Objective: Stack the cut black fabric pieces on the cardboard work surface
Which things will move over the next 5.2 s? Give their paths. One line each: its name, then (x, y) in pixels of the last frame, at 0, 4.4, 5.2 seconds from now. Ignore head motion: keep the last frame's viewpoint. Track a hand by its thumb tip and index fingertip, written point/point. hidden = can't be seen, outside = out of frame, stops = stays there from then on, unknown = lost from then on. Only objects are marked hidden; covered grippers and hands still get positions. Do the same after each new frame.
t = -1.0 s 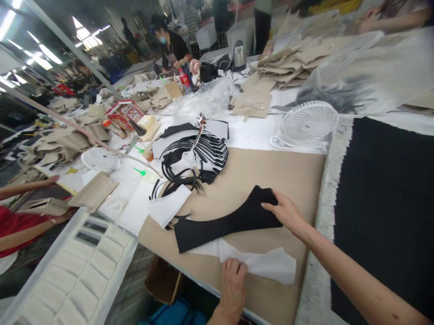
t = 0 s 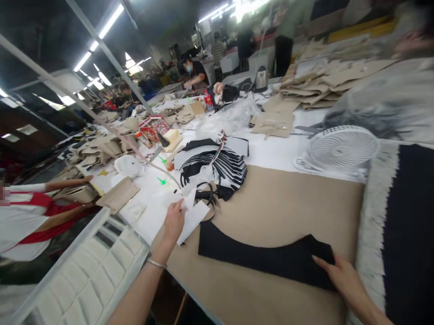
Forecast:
stack of curved black fabric pieces: (266, 261) (246, 267) (246, 267)
white paper pattern piece: (186, 200) (190, 217) (190, 217)
left hand: (182, 208)/(182, 200) (302, 287)/(300, 293) (294, 279)/(284, 282)
right hand: (315, 253)/(313, 247) outside (338, 322)/(315, 304)

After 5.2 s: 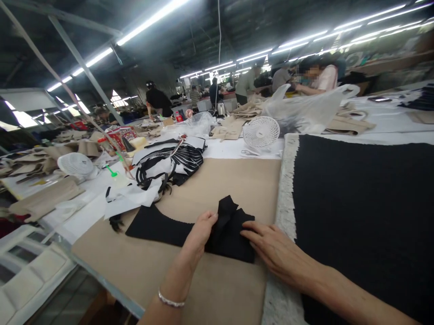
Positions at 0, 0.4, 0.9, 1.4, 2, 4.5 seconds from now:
left hand: (219, 215)/(213, 223) (236, 230)/(227, 220) (218, 227)/(222, 223) (218, 225)/(221, 214) (218, 225)/(221, 217) unknown
right hand: (253, 241)/(239, 237) (245, 241)/(243, 237) (240, 239)/(234, 229) (246, 253)/(233, 236) (249, 255)/(235, 238) (245, 258)/(232, 236)

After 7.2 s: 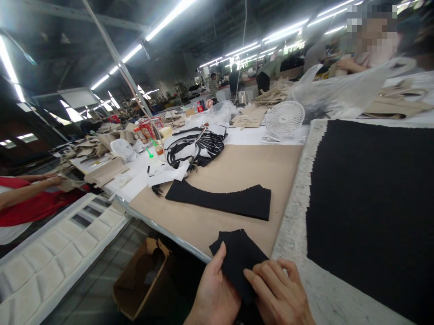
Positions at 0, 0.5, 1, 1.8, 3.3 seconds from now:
curved black fabric piece: (239, 265) (239, 260) (253, 269) (256, 259) (260, 251)
left hand: (230, 242)/(248, 243) (224, 243)/(240, 239) (236, 239)/(230, 222) (244, 226)/(246, 218) (260, 277)/(265, 252)
right hand: (256, 279)/(244, 274) (254, 276)/(244, 272) (257, 238)/(243, 236) (268, 226)/(253, 229) (274, 206)/(275, 211)

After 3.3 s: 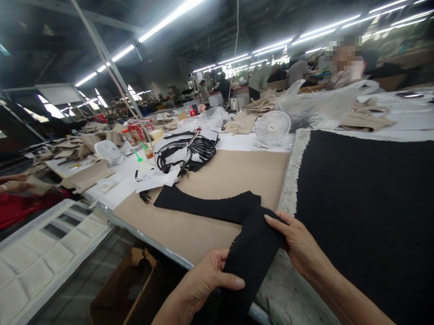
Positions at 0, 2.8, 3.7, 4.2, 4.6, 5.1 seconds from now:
curved black fabric piece: (250, 262) (203, 243) (202, 242) (199, 239) (201, 240) (197, 241)
left hand: (249, 291)/(254, 263) (148, 214)/(148, 199) (186, 250)/(190, 237) (184, 251)/(186, 236) (186, 256)/(185, 238) (185, 254)/(187, 239)

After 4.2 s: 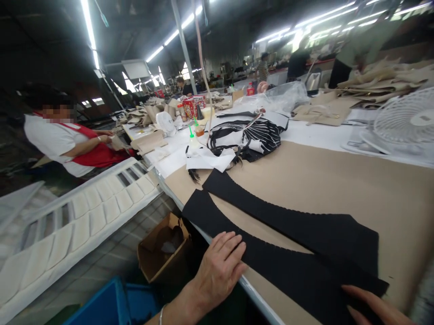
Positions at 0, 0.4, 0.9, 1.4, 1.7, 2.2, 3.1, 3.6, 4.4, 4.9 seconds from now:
curved black fabric piece: (268, 260) (271, 261) (260, 258) (264, 259) (265, 260) (259, 256) (253, 255) (252, 253) (256, 265) (251, 265)
left hand: (244, 264)/(248, 246) (246, 272)/(246, 247) (242, 266)/(249, 250) (243, 265)/(250, 251) (245, 266)/(250, 251) (294, 285)/(292, 268) (283, 268)/(272, 264) (269, 259)/(268, 259) (279, 260)/(281, 250) (246, 215)/(250, 207)

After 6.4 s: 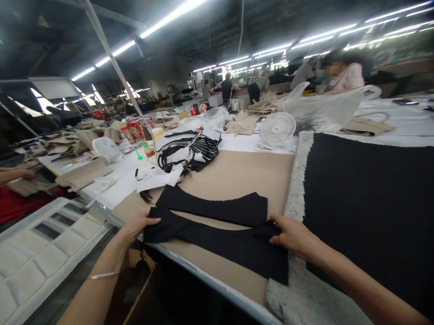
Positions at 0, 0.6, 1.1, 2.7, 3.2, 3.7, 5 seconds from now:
curved black fabric piece: (216, 241) (213, 239) (218, 248) (207, 257) (203, 257) (203, 257) hidden
left hand: (164, 220)/(164, 217) (163, 219)/(164, 216) (161, 226)/(162, 222) (162, 229)/(164, 224) (163, 229)/(164, 224) (171, 230)/(172, 222) unknown
right hand: (276, 239)/(267, 226) (272, 235)/(269, 222) (285, 239)/(282, 225) unknown

